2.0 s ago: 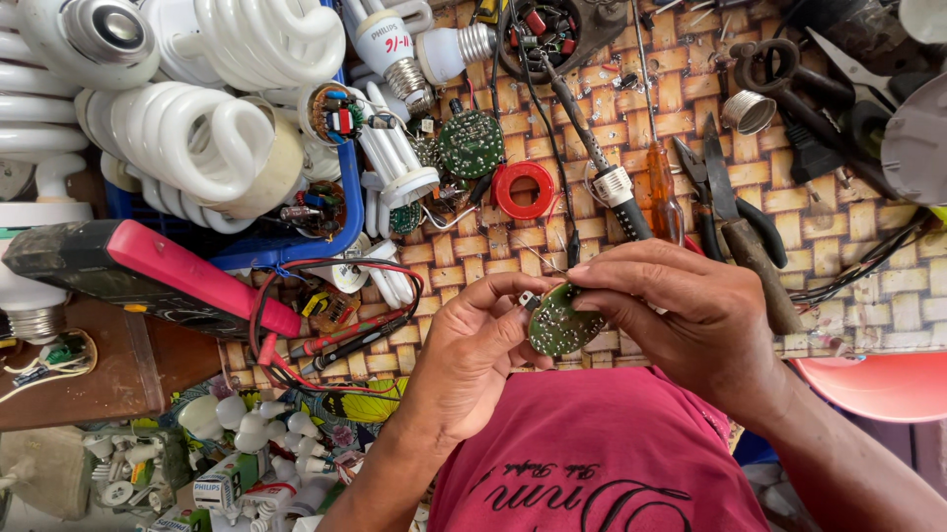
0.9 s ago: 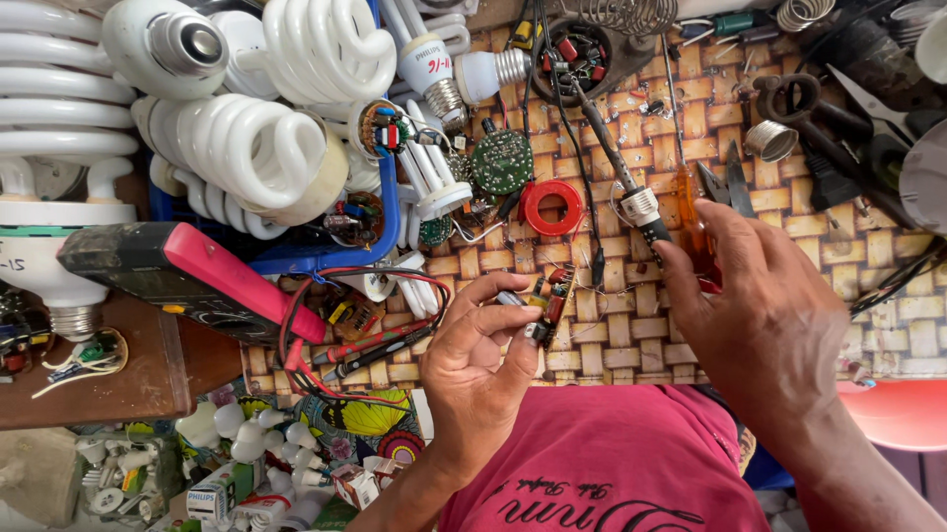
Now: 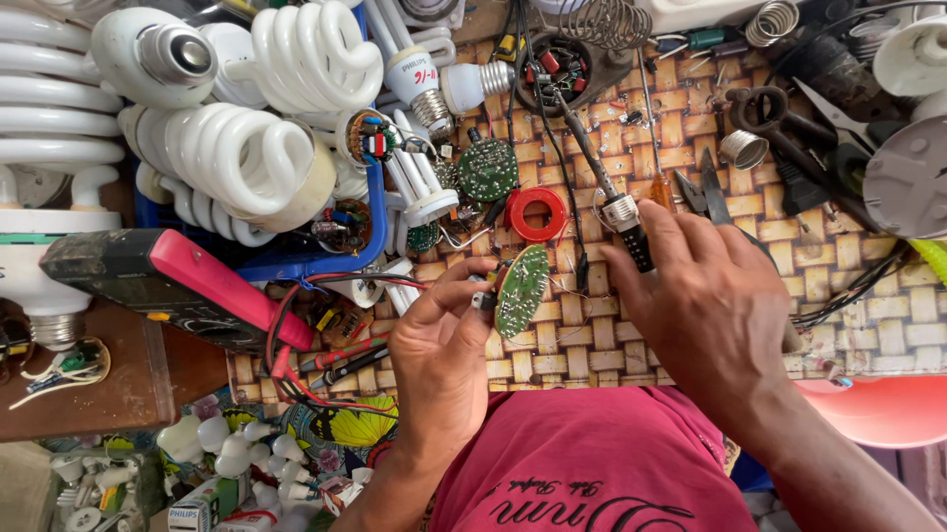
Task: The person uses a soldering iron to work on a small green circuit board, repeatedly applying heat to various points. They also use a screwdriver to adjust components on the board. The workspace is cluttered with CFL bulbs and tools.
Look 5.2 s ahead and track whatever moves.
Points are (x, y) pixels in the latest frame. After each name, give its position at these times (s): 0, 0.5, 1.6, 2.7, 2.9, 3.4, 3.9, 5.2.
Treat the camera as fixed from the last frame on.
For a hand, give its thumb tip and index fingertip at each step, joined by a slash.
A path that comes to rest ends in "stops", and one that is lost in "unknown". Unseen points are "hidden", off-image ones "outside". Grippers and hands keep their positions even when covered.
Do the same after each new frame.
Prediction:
round green circuit board: (519, 291) (510, 287) (508, 291) (515, 304) (512, 302) (504, 298) (502, 306) (518, 300)
soldering iron with white collar: (620, 213) (660, 308) (641, 338) (646, 342) (646, 340) (644, 339) (648, 339) (654, 339)
left hand: (493, 310)/(482, 291) (463, 295)/(469, 270) (465, 301)/(475, 269) (478, 308)/(480, 286) (463, 310)/(481, 284) (458, 311)/(470, 281) (453, 321)/(471, 293) (483, 311)/(486, 292)
right hand: (596, 248)/(647, 206) (661, 330)/(674, 296) (635, 354)/(660, 327) (637, 353)/(662, 330) (635, 353)/(662, 328) (636, 354)/(652, 321) (642, 351)/(662, 324) (644, 352)/(668, 324)

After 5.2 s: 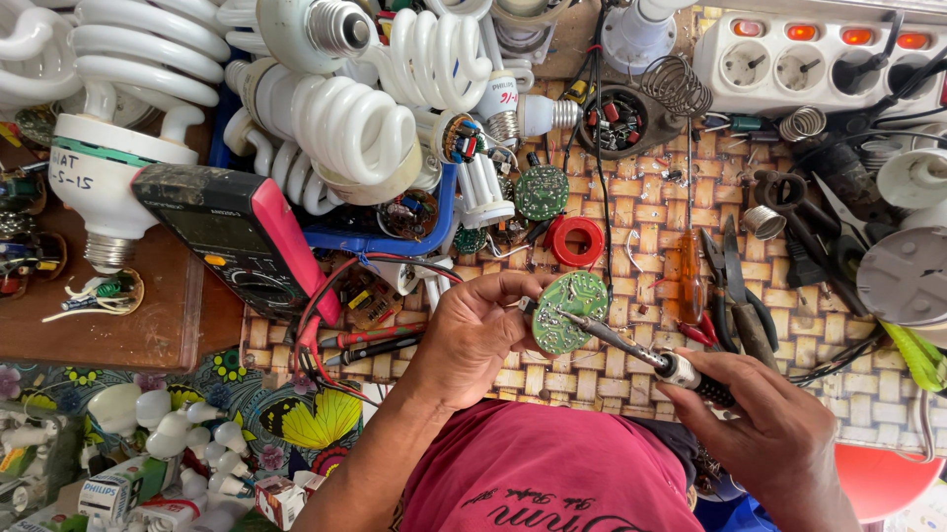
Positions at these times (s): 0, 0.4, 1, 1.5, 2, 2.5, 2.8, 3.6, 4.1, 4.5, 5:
round green circuit board: (568, 312) (567, 309) (566, 319) (566, 317) (576, 321) (629, 349) (649, 352) (603, 332) (573, 321) stops
soldering iron with white collar: (678, 371) (677, 371) (674, 376) (675, 379) (700, 377) (681, 324) (689, 325) (688, 341) (684, 390) (682, 394) (685, 399)
left hand: (535, 315)/(538, 299) (534, 317)/(538, 290) (533, 321)/(536, 301) (540, 318)/(538, 299) (547, 329)/(542, 307) (605, 366)/(608, 351) (627, 368)/(632, 357) (574, 337)/(566, 317) (536, 330)/(534, 305) (531, 342)/(532, 304) (534, 333)/(532, 306)
right hand: (665, 381)/(692, 359) (666, 384)/(692, 359) (662, 388)/(687, 366) (664, 390)/(689, 368) (685, 393)/(708, 369) (645, 346)/(654, 320) (661, 342)/(655, 322) (688, 364)/(679, 323) (667, 400)/(687, 362) (665, 407)/(681, 367) (671, 411)/(684, 373)

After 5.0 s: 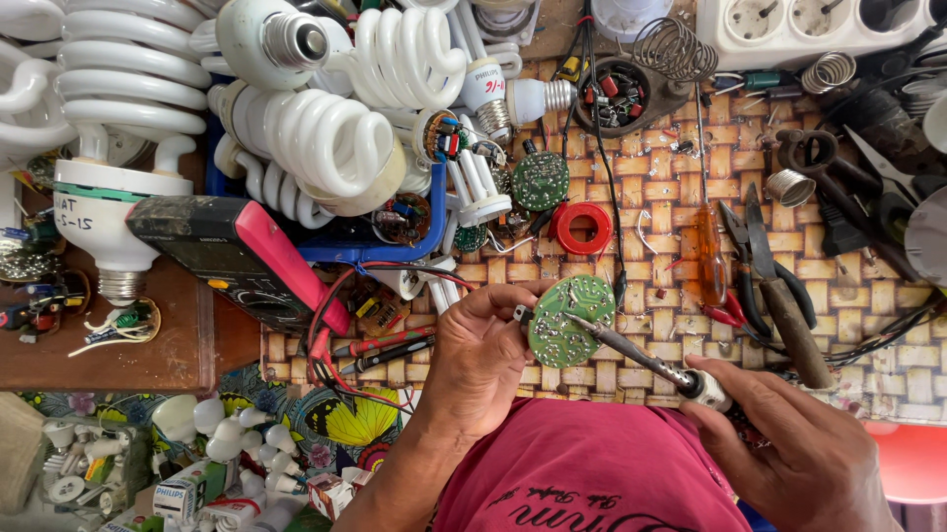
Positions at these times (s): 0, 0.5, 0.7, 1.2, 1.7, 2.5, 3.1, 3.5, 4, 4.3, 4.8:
left hand: (532, 331)/(530, 302) (531, 330)/(528, 306) (530, 332)/(531, 304) (530, 333)/(528, 307) (528, 336)/(529, 308) (540, 342)/(535, 315) (542, 333)/(535, 309) (543, 325)/(544, 310) (547, 329)/(548, 289) (547, 326)/(547, 300) (552, 320)/(549, 300)

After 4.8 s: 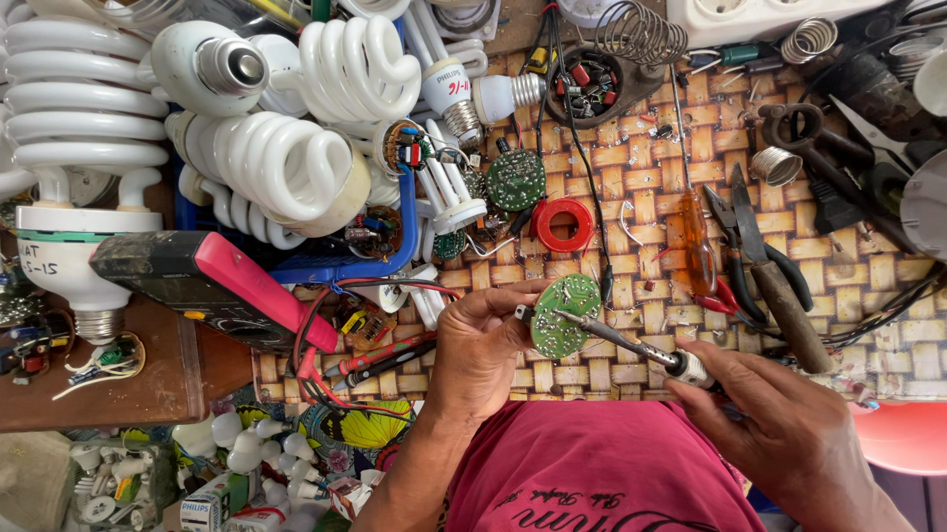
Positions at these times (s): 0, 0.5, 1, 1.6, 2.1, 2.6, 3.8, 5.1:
round green circuit board: (565, 316) (564, 318) (566, 327) (569, 330) (568, 331) (568, 327) (575, 318) (639, 323)
soldering iron with white collar: (688, 368) (691, 371) (697, 380) (698, 375) (698, 374) (697, 377) (702, 377) (712, 306)
left hand: (536, 323)/(531, 303) (526, 322)/(530, 294) (532, 332)/(528, 307) (536, 333)/(538, 311) (538, 329)/(535, 312) (539, 322)/(532, 309) (537, 311)/(541, 301) (568, 325)/(572, 314)
right hand: (676, 385)/(687, 343) (676, 386)/(685, 344) (680, 395)/(695, 357) (686, 396)/(696, 353) (682, 396)/(700, 356) (682, 386)/(694, 355) (685, 389)/(699, 352) (669, 326)/(677, 323)

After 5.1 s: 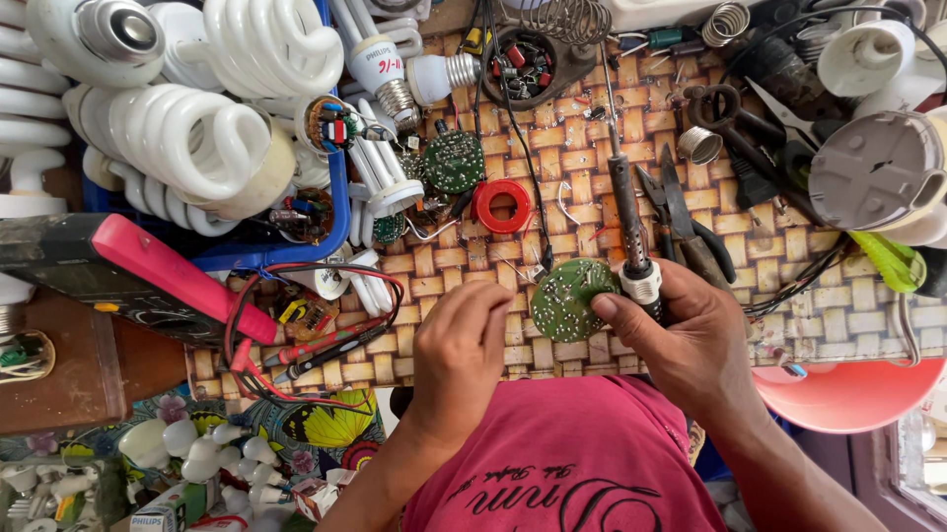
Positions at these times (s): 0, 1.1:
left hand: (506, 305)/(508, 293) (523, 333)/(516, 287)
right hand: (601, 302)/(609, 298) (603, 309)/(611, 320)

